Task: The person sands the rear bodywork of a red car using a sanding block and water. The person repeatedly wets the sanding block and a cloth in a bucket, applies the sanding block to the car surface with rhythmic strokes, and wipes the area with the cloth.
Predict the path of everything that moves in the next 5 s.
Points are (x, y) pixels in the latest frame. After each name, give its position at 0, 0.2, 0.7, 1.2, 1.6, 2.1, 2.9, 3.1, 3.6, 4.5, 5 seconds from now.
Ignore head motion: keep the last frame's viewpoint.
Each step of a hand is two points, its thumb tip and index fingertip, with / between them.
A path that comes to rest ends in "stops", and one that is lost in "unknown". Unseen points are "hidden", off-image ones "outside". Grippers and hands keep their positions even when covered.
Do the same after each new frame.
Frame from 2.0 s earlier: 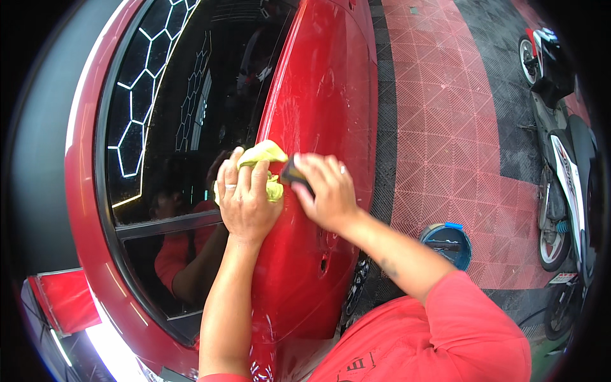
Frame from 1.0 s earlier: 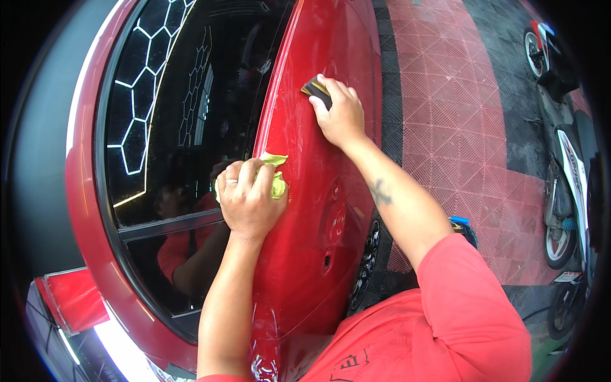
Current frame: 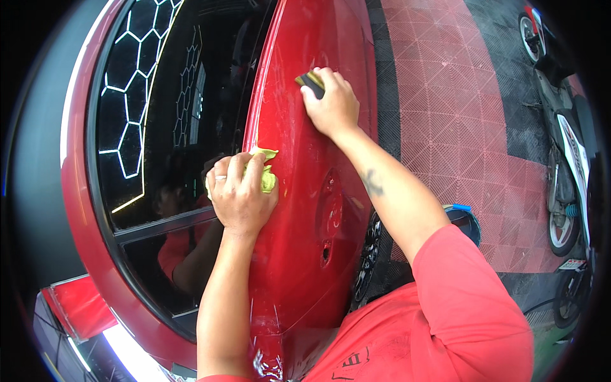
yellow cloth: (263, 172) (258, 177) (263, 172) (262, 177) (265, 176) (258, 183) (260, 178) (255, 184) (258, 180) (260, 181) (255, 188)
black sanding block: (312, 84) (284, 141) (294, 100) (285, 116) (297, 93) (287, 147) (304, 97) (288, 142) (287, 101) (313, 87) (286, 154)
gray and yellow sandpaper sheet: (309, 82) (281, 138) (291, 98) (282, 115) (295, 91) (284, 145) (301, 95) (285, 141) (285, 100) (311, 85) (283, 152)
left hand: (264, 177)/(262, 158) (261, 181)/(257, 164) (263, 178)/(262, 159) (262, 179)/(261, 156) (265, 177)/(262, 153) (256, 182)/(254, 158) (258, 180)/(258, 153) (253, 186)/(252, 159) (258, 182)/(253, 150) (257, 185)/(252, 152) (252, 191)/(247, 159)
right hand: (302, 88)/(315, 72) (279, 146)/(287, 129) (286, 108)/(293, 86) (285, 127)/(285, 103) (294, 99)/(298, 76) (283, 159)/(285, 132) (299, 114)/(302, 92) (287, 156)/(289, 129) (285, 111)/(287, 88) (303, 102)/(312, 82) (284, 171)/(286, 141)

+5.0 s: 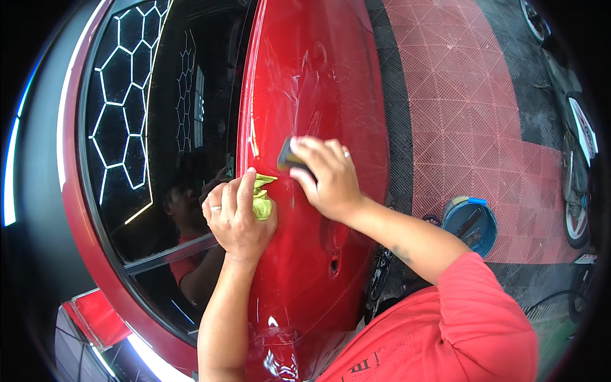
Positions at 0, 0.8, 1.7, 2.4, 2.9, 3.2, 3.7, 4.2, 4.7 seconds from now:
yellow cloth: (261, 197) (261, 200) (261, 201) (267, 198) (261, 200) (262, 199) (261, 203) (311, 95) (296, 295)
black sanding block: (292, 157) (301, 172) (289, 150) (293, 114) (288, 163) (304, 92) (298, 163) (470, 218) (492, 275)
gray and yellow sandpaper sheet: (289, 155) (297, 171) (286, 148) (289, 112) (285, 162) (301, 90) (296, 162) (471, 216) (493, 274)
left hand: (258, 198)/(249, 167) (258, 200)/(249, 170) (258, 201)/(251, 171) (265, 198)/(256, 166) (259, 200)/(250, 167) (260, 200)/(252, 166) (265, 197)/(254, 174) (306, 94)/(301, 88) (302, 291)/(295, 293)
right hand: (292, 175)/(291, 143) (300, 187)/(299, 161) (291, 165)/(287, 135) (287, 125)/(293, 96) (285, 173)/(282, 143) (299, 103)/(305, 80) (301, 181)/(302, 151) (464, 222)/(471, 208) (489, 275)/(495, 271)

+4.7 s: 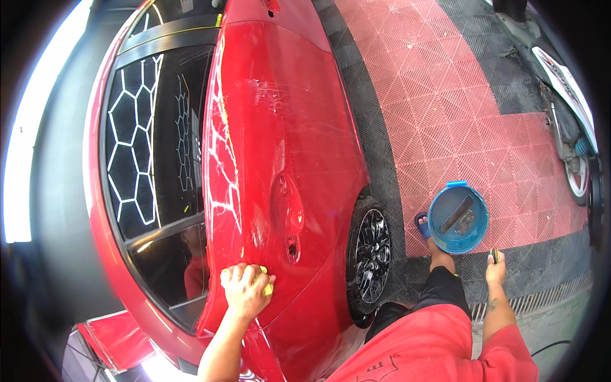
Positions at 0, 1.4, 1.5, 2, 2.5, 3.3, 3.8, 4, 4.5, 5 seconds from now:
yellow cloth: (265, 283) (315, 321) (289, 316) (249, 329) (248, 328) (278, 334) (351, 360) (370, 362) (387, 358) (448, 343)
black sanding block: (495, 256) (313, 293) (292, 227) (224, 103) (253, 64) (294, 290) (350, 316) (360, 334) (396, 326) (459, 265)
gray and yellow sandpaper sheet: (495, 255) (305, 295) (283, 293) (250, 314) (249, 313) (283, 321) (334, 340) (342, 350) (368, 342) (452, 299)
left hand: (272, 280)/(264, 280) (315, 305)/(306, 304) (283, 301)/(276, 302) (257, 317)/(240, 320) (256, 317)/(239, 319) (286, 320)/(269, 324) (338, 355)/(331, 343) (348, 352)/(359, 350) (365, 347)/(372, 351) (443, 318)/(444, 319)
right hand: (490, 256)/(496, 251) (317, 298)/(310, 280) (297, 233)/(296, 224) (231, 110)/(224, 97) (256, 71)/(252, 59) (286, 311)/(291, 288) (339, 335)/(345, 311) (350, 349)/(355, 328) (391, 345)/(390, 321) (459, 299)/(441, 264)

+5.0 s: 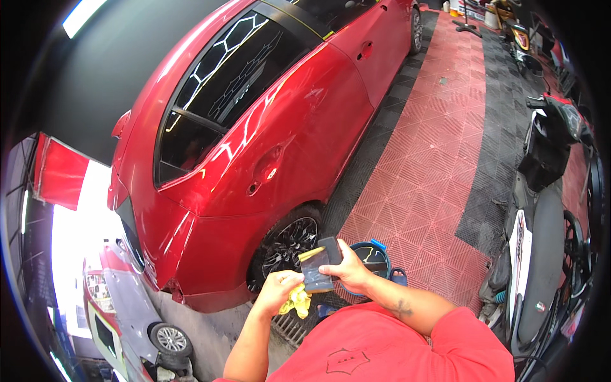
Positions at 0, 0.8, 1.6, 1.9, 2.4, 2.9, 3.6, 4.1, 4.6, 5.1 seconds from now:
yellow cloth: (297, 301) (293, 305) (246, 361) (240, 370) (234, 339) (314, 307) (366, 284) (336, 260) (162, 221) (137, 182)
black sanding block: (330, 251) (314, 256) (235, 346) (234, 351) (256, 327) (328, 282) (373, 275) (392, 271) (304, 229) (159, 212)
gray and yellow sandpaper sheet: (315, 269) (286, 266) (228, 337) (224, 345) (257, 327) (327, 284) (374, 275) (394, 271) (304, 227) (158, 212)
left hand: (303, 276)/(303, 282) (288, 281)/(294, 279) (236, 347)/(245, 345) (230, 356)/(239, 355) (256, 335)/(251, 322) (320, 292)/(319, 284) (365, 282)/(365, 277) (339, 268)/(333, 257) (181, 233)/(168, 221) (142, 185)/(133, 175)
right hand: (318, 269)/(322, 244) (315, 268)/(301, 240) (244, 353)/(224, 343) (242, 358)/(224, 348) (266, 339)/(245, 320) (333, 293)/(328, 276) (375, 267)/(383, 264) (384, 272)/(391, 269) (297, 235)/(305, 219) (165, 214)/(153, 201)

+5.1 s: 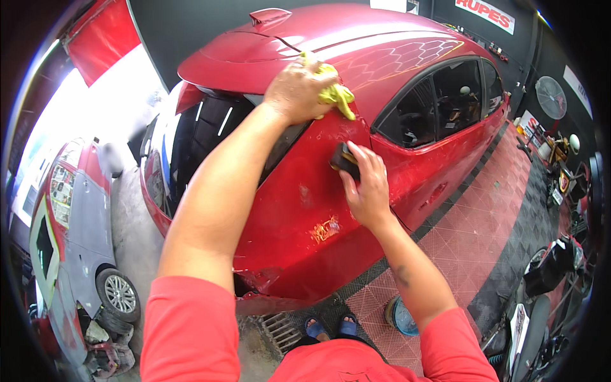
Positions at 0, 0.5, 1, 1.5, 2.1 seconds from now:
yellow cloth: (331, 90) (318, 84) (334, 80) (319, 77) (323, 77)
black sanding block: (346, 160) (308, 151) (340, 124) (277, 182) (334, 150)
gray and yellow sandpaper sheet: (343, 159) (306, 150) (340, 121) (276, 180) (333, 148)
left hand: (332, 101)/(339, 77) (318, 94)/(324, 70) (327, 89)/(332, 66) (317, 85)/(318, 63) (321, 82)/(320, 65)
right hand: (349, 170)/(358, 140) (311, 165)/(317, 139) (324, 142)/(340, 119) (290, 185)/(294, 162) (304, 176)/(310, 155)

